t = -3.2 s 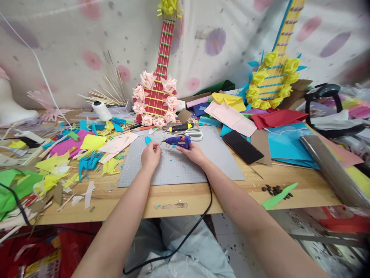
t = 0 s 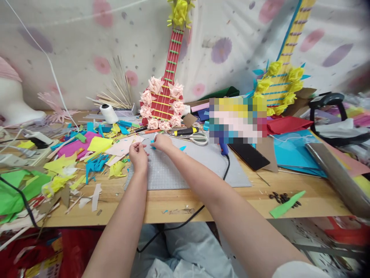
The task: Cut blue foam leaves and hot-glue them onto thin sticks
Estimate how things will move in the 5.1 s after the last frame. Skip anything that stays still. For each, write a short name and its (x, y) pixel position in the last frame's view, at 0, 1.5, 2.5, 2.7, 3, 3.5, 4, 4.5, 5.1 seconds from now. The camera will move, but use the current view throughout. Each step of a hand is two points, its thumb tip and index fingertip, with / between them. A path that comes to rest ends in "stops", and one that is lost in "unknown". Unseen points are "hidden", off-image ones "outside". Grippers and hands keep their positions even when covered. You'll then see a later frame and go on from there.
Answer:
blue foam leaf: (153, 141) (179, 143) stops
thin stick: (142, 141) (170, 145) (171, 147) stops
left hand: (140, 144)/(140, 143) (170, 151)/(171, 150) (170, 151)/(171, 151) (170, 151)/(171, 151) (170, 151)/(171, 151) (170, 151)/(170, 151) (169, 151)/(169, 150) (169, 151)/(169, 151) (171, 151)/(172, 151)
right hand: (151, 145)/(154, 143) (179, 145)/(179, 143) (177, 144)/(178, 143) (177, 144)/(177, 142) (177, 144)/(177, 142) (176, 144)/(177, 143) (173, 147)/(176, 144) (173, 147)/(176, 144) (179, 142)/(179, 144)

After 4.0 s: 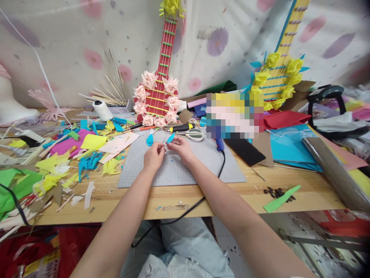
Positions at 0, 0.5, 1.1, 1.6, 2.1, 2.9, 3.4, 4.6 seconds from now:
right hand: (167, 144)/(170, 141) (168, 143)/(170, 141) (174, 138)/(173, 141) stops

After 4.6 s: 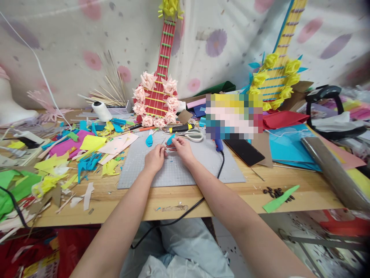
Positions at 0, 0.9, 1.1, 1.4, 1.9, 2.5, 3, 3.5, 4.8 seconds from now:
left hand: (164, 148)/(166, 150) (165, 149)/(167, 150) (165, 150)/(166, 151) (164, 149)/(166, 151) (161, 147)/(162, 146) (164, 148)/(166, 148) (166, 149)/(167, 150) (165, 145)/(165, 141) (142, 138)/(139, 134)
right hand: (171, 138)/(171, 142) (171, 140)/(171, 141) (171, 140)/(170, 141) (172, 140)/(171, 141) (183, 133)/(182, 135) (179, 137)/(182, 136) (180, 136)/(184, 136) (189, 132)/(190, 134) (192, 134)/(192, 134)

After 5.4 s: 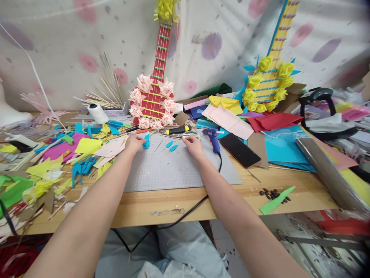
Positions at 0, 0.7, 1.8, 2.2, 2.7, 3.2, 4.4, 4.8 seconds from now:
blue hot glue gun: (213, 137) (213, 137) (213, 137) (212, 135) (177, 143) stops
blue foam leaf: (147, 138) (163, 140) (158, 147) (154, 145) (155, 145) stops
left hand: (146, 141)/(144, 142) (165, 144)/(161, 144) (159, 148)/(156, 148) (155, 147)/(153, 145) (156, 148)/(155, 148) (157, 149)/(157, 148) stops
right hand: (183, 139)/(184, 142) (165, 146)/(165, 146) (205, 150)/(212, 152) (207, 137)/(211, 140) (174, 148)/(178, 152) stops

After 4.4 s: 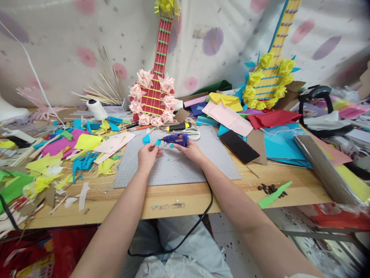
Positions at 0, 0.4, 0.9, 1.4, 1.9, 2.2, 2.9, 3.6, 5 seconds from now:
blue hot glue gun: (177, 139) (175, 141) (205, 126) (211, 131) (210, 135) stops
blue foam leaf: (158, 143) (158, 143) (159, 140) (145, 138) (141, 138) (139, 138) (141, 137) (145, 139) (161, 147)
thin stick: hidden hidden hidden (157, 142) (157, 142) (157, 142) (158, 138) (159, 130) (166, 145)
left hand: (158, 146)/(158, 146) (158, 146)/(158, 145) (159, 143)/(157, 143) (142, 140)/(144, 140) (140, 139)/(140, 140) (138, 139)/(137, 139) (139, 139)/(137, 141) (143, 140)/(141, 142) (159, 148)/(158, 147)
right hand: (173, 144)/(175, 145) (173, 146)/(175, 148) (199, 131)/(201, 136) (208, 129)/(217, 124) (160, 141)/(158, 142) (160, 138)/(159, 138) (162, 136)/(161, 137) (164, 131)/(161, 133) (169, 146)/(169, 146)

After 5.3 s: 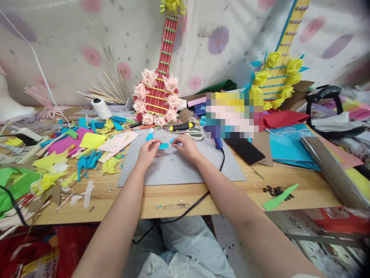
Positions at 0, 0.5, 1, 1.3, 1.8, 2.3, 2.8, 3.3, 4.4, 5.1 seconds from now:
blue foam leaf: (164, 146) (159, 142) (160, 143) (160, 144) (161, 144) (162, 139) (162, 142) (153, 134) (168, 141) (168, 141)
thin stick: (170, 144) (168, 144) (168, 145) (168, 145) (168, 144) (169, 143) (169, 144) (161, 137) hidden hidden
left hand: (161, 144)/(161, 142) (162, 143)/(159, 141) (164, 145)/(161, 142) (164, 145)/(162, 142) (160, 143)/(158, 141) (160, 141)/(159, 141) (158, 139)/(156, 141) (152, 131)/(149, 134) (163, 131)/(164, 131) (149, 137)/(145, 139)
right hand: (172, 144)/(172, 145) (169, 144)/(170, 145) (169, 145)/(170, 147) (170, 145)/(170, 147) (170, 145)/(171, 147) (171, 144)/(171, 146) (170, 146)/(170, 147) (180, 138)/(182, 134) (185, 136)/(184, 138) (184, 140)/(183, 141)

